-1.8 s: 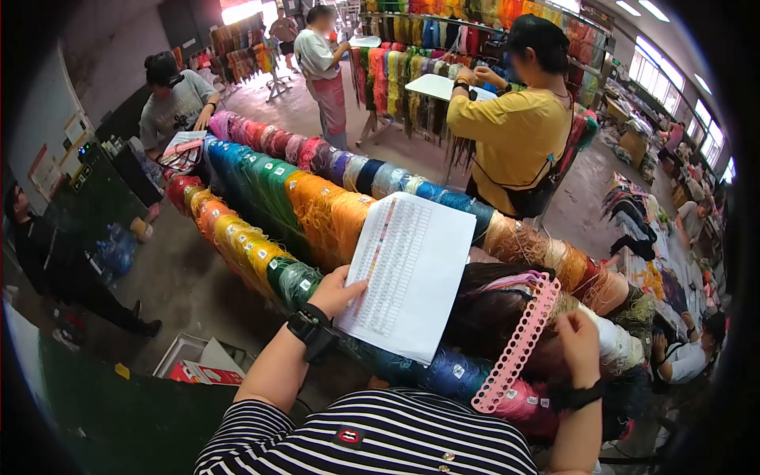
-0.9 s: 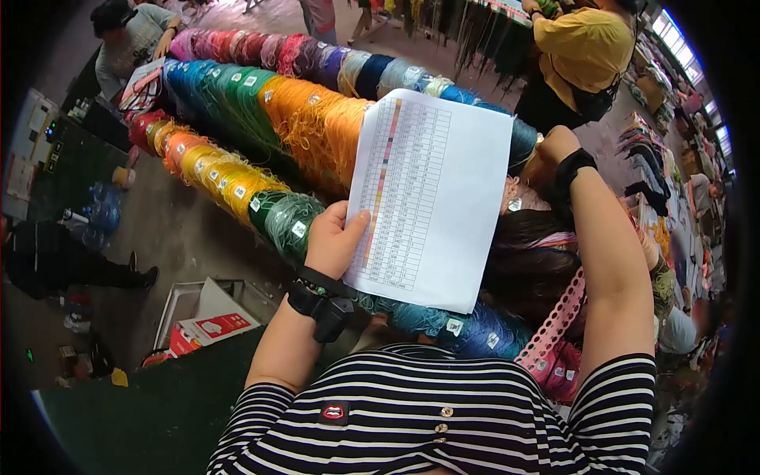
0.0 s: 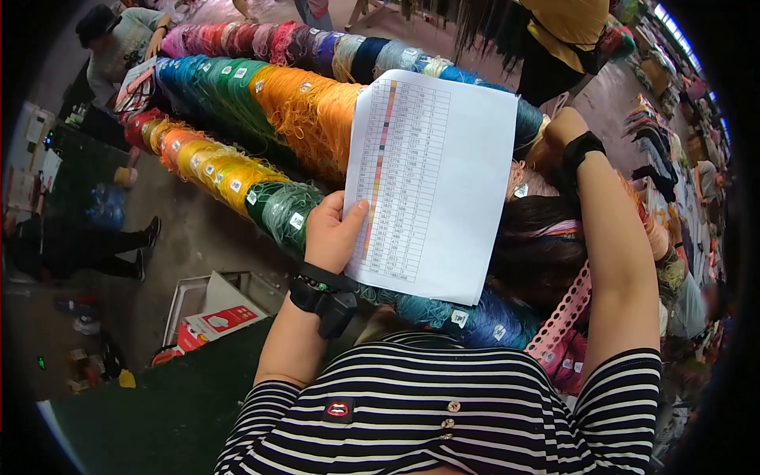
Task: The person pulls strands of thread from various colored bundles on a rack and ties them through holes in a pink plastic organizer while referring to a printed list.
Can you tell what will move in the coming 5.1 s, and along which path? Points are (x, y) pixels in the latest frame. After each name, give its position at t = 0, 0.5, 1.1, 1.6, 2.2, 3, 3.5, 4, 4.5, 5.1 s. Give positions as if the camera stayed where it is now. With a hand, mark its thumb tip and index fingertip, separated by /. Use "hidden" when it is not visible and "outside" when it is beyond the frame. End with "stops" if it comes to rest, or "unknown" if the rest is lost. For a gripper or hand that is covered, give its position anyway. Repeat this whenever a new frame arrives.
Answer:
printed paper list: (430, 185) (431, 185) (428, 187) (415, 180) (483, 188) (474, 192) stops
left hand: (364, 203)/(367, 197) (364, 203)/(367, 197) (363, 205)/(366, 197) (354, 198)/(356, 189) (534, 119)/(523, 95) (539, 131)/(530, 126) (545, 113)/(545, 113) (547, 120)/(543, 119) (541, 147)/(540, 146) (541, 123)/(534, 120)

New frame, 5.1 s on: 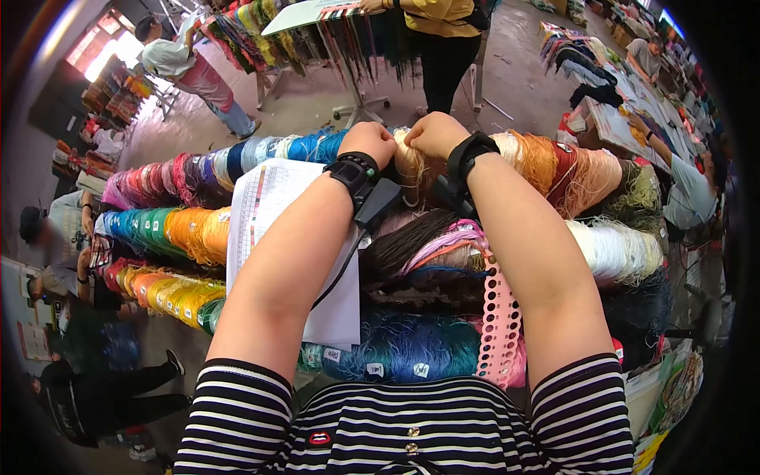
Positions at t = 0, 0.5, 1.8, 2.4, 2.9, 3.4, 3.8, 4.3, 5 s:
cream thread strands: hidden hidden (410, 155) (414, 158) (606, 152) (606, 435) (571, 427) (569, 413) (560, 384)
left hand: (392, 141)/(386, 141) (385, 137)/(387, 139) (385, 126)/(391, 125) (393, 146)/(398, 123) (365, 147)/(371, 134) (549, 380)/(587, 332) (567, 405)/(581, 366) (575, 396)/(575, 386) (525, 363)/(528, 351)
right hand: (415, 141)/(412, 139) (415, 142)/(412, 140) (407, 130)/(407, 126) (404, 125)/(407, 129) unknown

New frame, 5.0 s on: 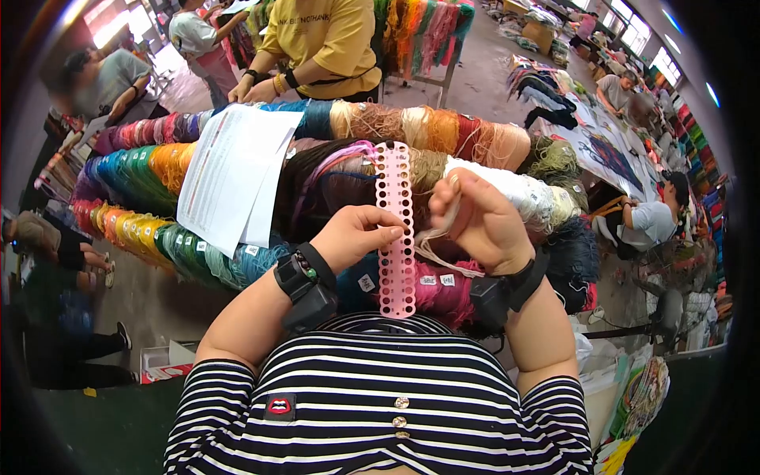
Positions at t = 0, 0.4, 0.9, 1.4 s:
cream thread strands: (430, 241) (385, 186) (387, 179) (384, 186)
left hand: (399, 231)/(405, 229) (372, 183)/(371, 176) (381, 183)/(380, 165) (367, 171)/(367, 154)
right hand: (463, 174)/(456, 186) (388, 186)/(389, 189) (390, 175)/(394, 195) (395, 180)/(394, 181)

